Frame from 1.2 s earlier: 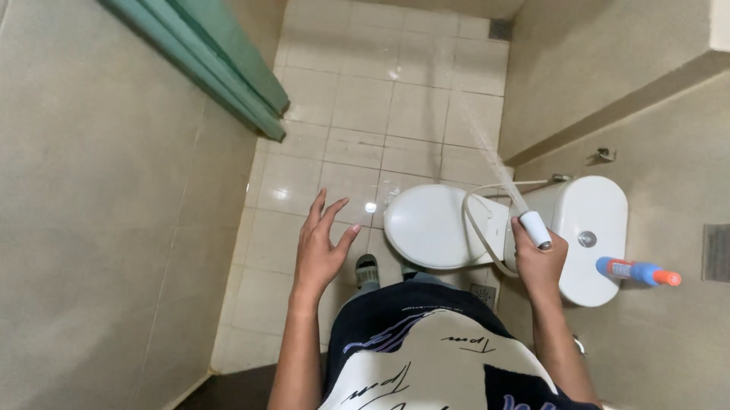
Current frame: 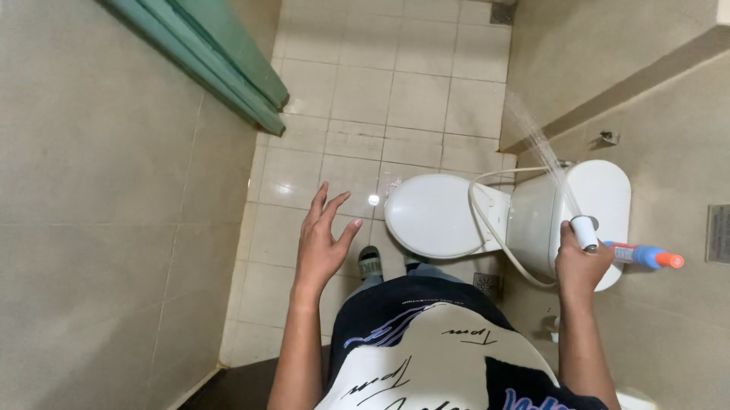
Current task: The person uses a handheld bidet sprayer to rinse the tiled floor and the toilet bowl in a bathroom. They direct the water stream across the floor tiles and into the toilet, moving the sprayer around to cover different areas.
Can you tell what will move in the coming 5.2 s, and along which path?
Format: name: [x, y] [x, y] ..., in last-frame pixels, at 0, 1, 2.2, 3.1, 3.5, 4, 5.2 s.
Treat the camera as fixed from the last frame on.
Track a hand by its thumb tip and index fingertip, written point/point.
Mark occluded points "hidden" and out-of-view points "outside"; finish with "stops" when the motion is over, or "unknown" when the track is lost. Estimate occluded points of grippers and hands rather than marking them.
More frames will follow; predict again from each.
white handheld bidet sprayer: [584, 233] [506, 223] [411, 208] [370, 226] [398, 186] [423, 182] [422, 211]
left hand: [360, 221]/[347, 195] [364, 226]/[351, 200] [302, 260]/[280, 240] [273, 322]/[246, 311] [274, 323]/[248, 312] [264, 319]/[239, 307] [283, 283]/[261, 266]
right hand: [565, 224]/[563, 234] [493, 223]/[496, 223] [396, 213]/[409, 215] [361, 238]/[371, 234] [385, 198]/[399, 198] [407, 192]/[421, 194] [409, 216]/[422, 217]

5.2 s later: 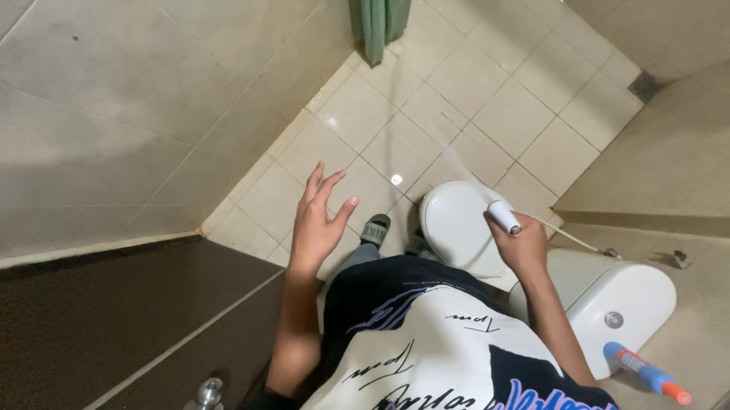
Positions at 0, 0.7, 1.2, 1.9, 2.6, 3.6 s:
white handheld bidet sprayer: [504, 218] [509, 217] [566, 218] [584, 252] [575, 280] [627, 339]
left hand: [356, 200]/[343, 172] [363, 190]/[353, 161] [366, 188]/[357, 157] [384, 183]/[377, 153] [415, 179]/[415, 148] [430, 171]/[436, 142]
right hand: [491, 215]/[498, 223] [496, 212]/[502, 222] [547, 210]/[550, 217] [570, 242]/[575, 250] [572, 273]/[575, 281] [607, 315]/[605, 322]

